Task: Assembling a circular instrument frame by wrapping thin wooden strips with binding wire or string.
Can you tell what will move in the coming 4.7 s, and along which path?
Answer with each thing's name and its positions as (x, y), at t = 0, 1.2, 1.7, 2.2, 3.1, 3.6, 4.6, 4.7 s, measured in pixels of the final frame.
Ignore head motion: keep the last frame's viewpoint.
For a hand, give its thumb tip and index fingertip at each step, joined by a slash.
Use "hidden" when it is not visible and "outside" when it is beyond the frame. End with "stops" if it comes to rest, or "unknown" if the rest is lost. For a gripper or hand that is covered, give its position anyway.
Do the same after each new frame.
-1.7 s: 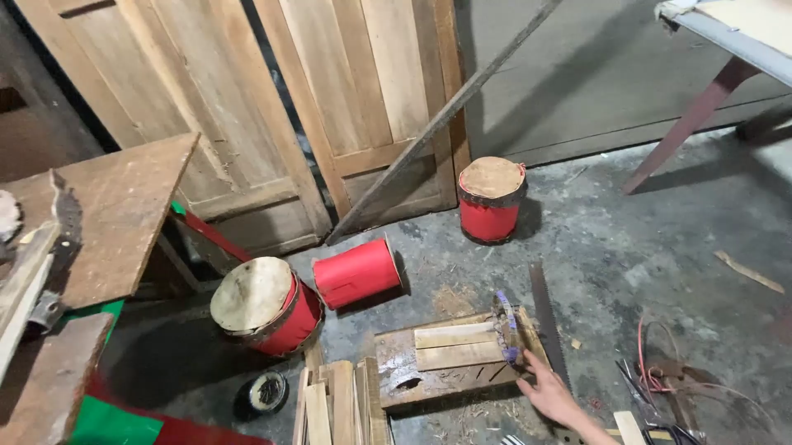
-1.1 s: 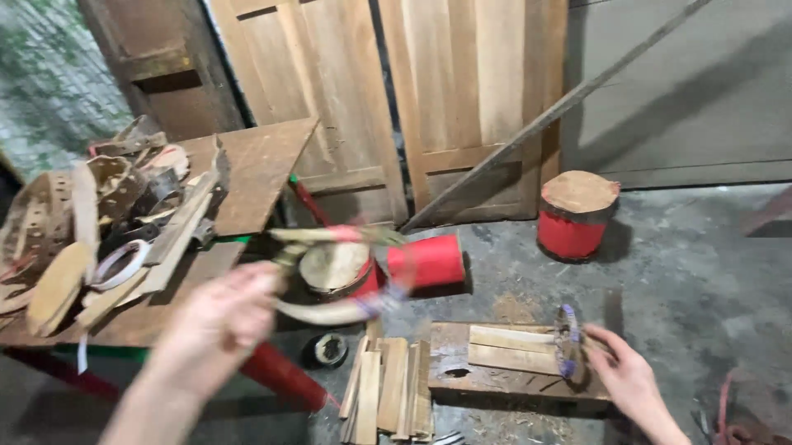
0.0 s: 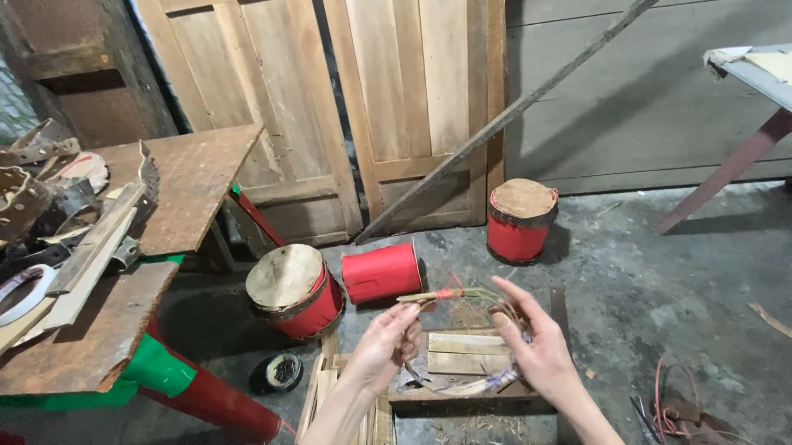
bamboo hoop with red and purple string binding: (465, 341) (560, 337) (541, 339) (539, 340) (585, 321) (514, 334) (452, 296) (449, 288)
left hand: (418, 308)/(418, 317) (480, 340)/(487, 335) (505, 363)/(510, 350) (520, 382)/(518, 359) (508, 371)/(506, 348) (474, 284)/(487, 275) (459, 335)/(454, 318) (460, 334)/(453, 321)
right hand: (497, 315)/(494, 281) (576, 345)/(577, 325) (550, 355)/(558, 340) (545, 360)/(550, 343) (601, 344)/(611, 324) (576, 337)/(557, 307) (480, 331)/(473, 323) (479, 330)/(475, 323)

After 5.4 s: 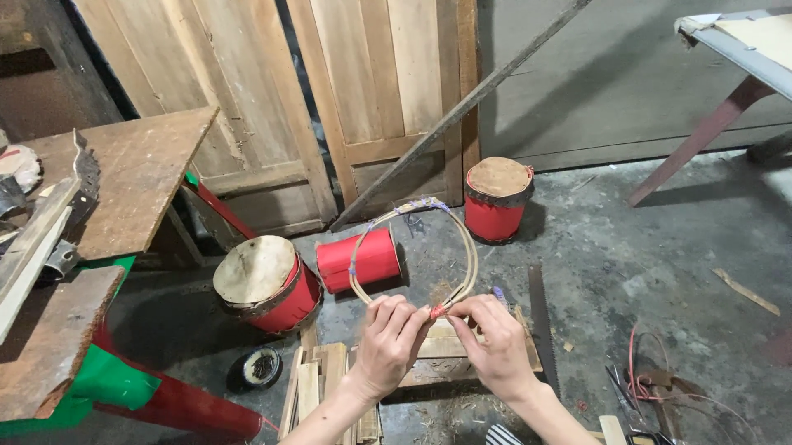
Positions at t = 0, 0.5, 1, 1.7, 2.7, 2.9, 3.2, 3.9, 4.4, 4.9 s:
bamboo hoop with red and purple string binding: (415, 257) (433, 259) (455, 289) (436, 366) (469, 316) (474, 316) (472, 316) (446, 286) (438, 273) (422, 299)
left hand: (432, 316)/(426, 310) (434, 321)/(440, 306) (439, 314)/(429, 293) (419, 308)/(422, 300) (433, 314)/(415, 325) (433, 314)/(415, 325) (434, 316)/(418, 326) (420, 296)/(417, 311) (422, 300)/(414, 318) (375, 280)/(383, 270)
right hand: (452, 318)/(452, 314) (454, 306)/(447, 304) (455, 303)/(448, 298) (448, 307)/(444, 310) (442, 336)/(444, 338) (443, 338)/(444, 338) (442, 339)/(445, 340) (443, 334)/(433, 325) (453, 311)/(432, 311) (450, 323)/(441, 341)

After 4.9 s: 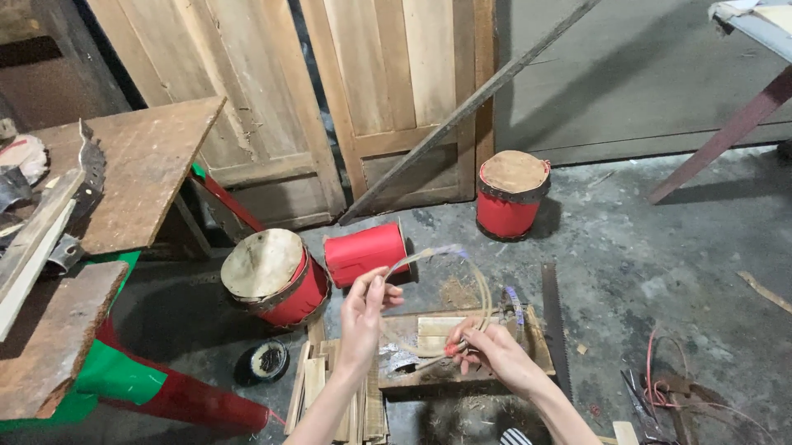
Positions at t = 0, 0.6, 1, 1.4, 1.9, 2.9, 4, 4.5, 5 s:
bamboo hoop with red and purple string binding: (433, 303) (429, 337) (435, 330) (436, 327) (440, 342) (448, 334) (444, 309) (447, 308) (450, 314)
left hand: (384, 282)/(392, 272) (411, 302)/(417, 292) (414, 310)/(422, 302) (413, 316)/(428, 316) (432, 320)/(432, 330) (393, 291)/(414, 297) (387, 284)/(397, 293) (392, 285)/(401, 296) (396, 289)/(400, 305)
right hand: (462, 327)/(452, 346) (469, 313)/(456, 293) (466, 320)/(457, 307) (462, 324)/(452, 311) (455, 321)/(444, 325) (501, 303)/(479, 304) (503, 299)/(496, 322) (505, 294)/(508, 327) (503, 299)/(499, 312)

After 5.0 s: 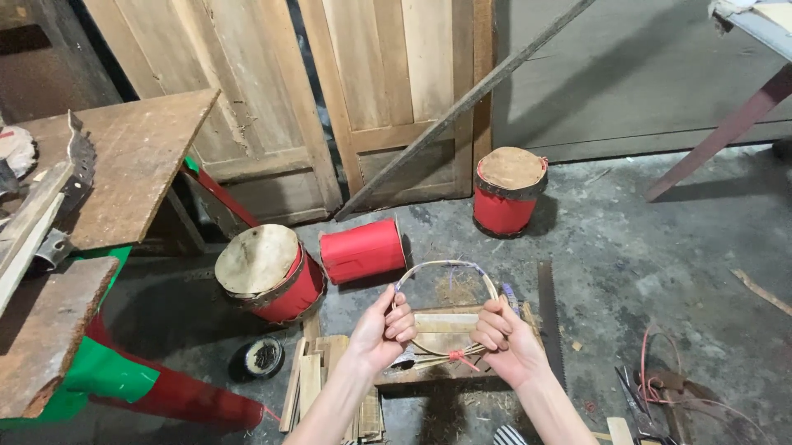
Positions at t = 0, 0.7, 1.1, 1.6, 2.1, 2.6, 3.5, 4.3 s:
bamboo hoop with red and purple string binding: (447, 310) (457, 316) (453, 320) (448, 313) (451, 314) (448, 311) (449, 313) (409, 268)
left hand: (392, 285)/(397, 301) (430, 335)/(439, 292) (443, 333)/(454, 315) (432, 318)/(443, 306) (433, 316)/(442, 299) (434, 320)/(441, 316) (435, 316)/(452, 316) (430, 324)/(426, 317)
right hand: (499, 295)/(496, 308) (506, 311)/(518, 312) (502, 303)/(493, 299) (455, 321)/(450, 320) (454, 318)/(451, 320) (455, 317)/(458, 324) (457, 314)/(458, 320) (455, 310)/(447, 319)

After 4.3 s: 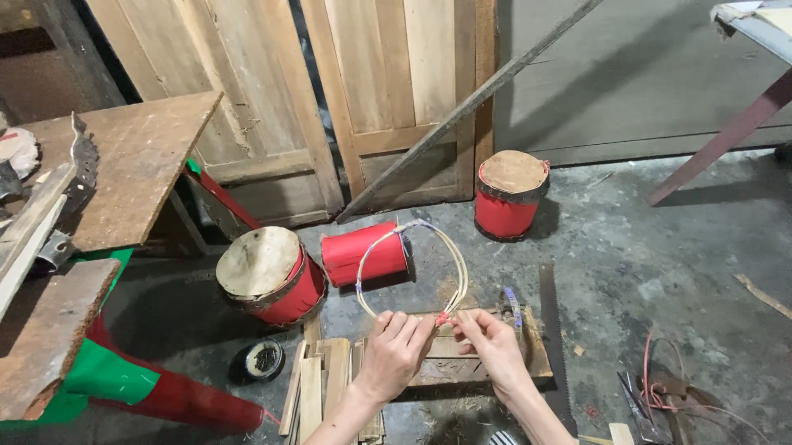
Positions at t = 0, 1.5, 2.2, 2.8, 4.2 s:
bamboo hoop with red and purple string binding: (412, 272) (437, 292) (454, 290) (485, 281) (470, 290)
left hand: (433, 328)/(430, 321) (420, 330)/(432, 312) (425, 326)/(442, 312) (441, 320)/(444, 314) (436, 305)/(425, 309)
right hand: (458, 315)/(450, 323) (456, 320)/(450, 321) (461, 317)/(455, 313) (461, 317)/(459, 308) (447, 318)/(444, 308)

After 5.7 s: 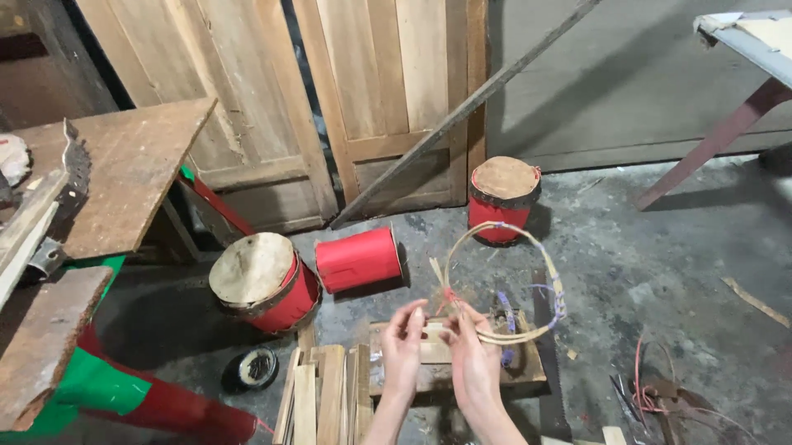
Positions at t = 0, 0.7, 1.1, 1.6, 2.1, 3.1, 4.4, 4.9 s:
bamboo hoop with red and purple string binding: (501, 283) (469, 290) (468, 293) (453, 305) (445, 308) (456, 282) (470, 307) (474, 312)
right hand: (463, 316)/(459, 308) (443, 324)/(436, 324) (440, 326)/(433, 325) (452, 327)/(447, 335) (457, 310)/(444, 319) (451, 320)/(449, 316) (438, 335)/(432, 332) (436, 339)/(432, 327)

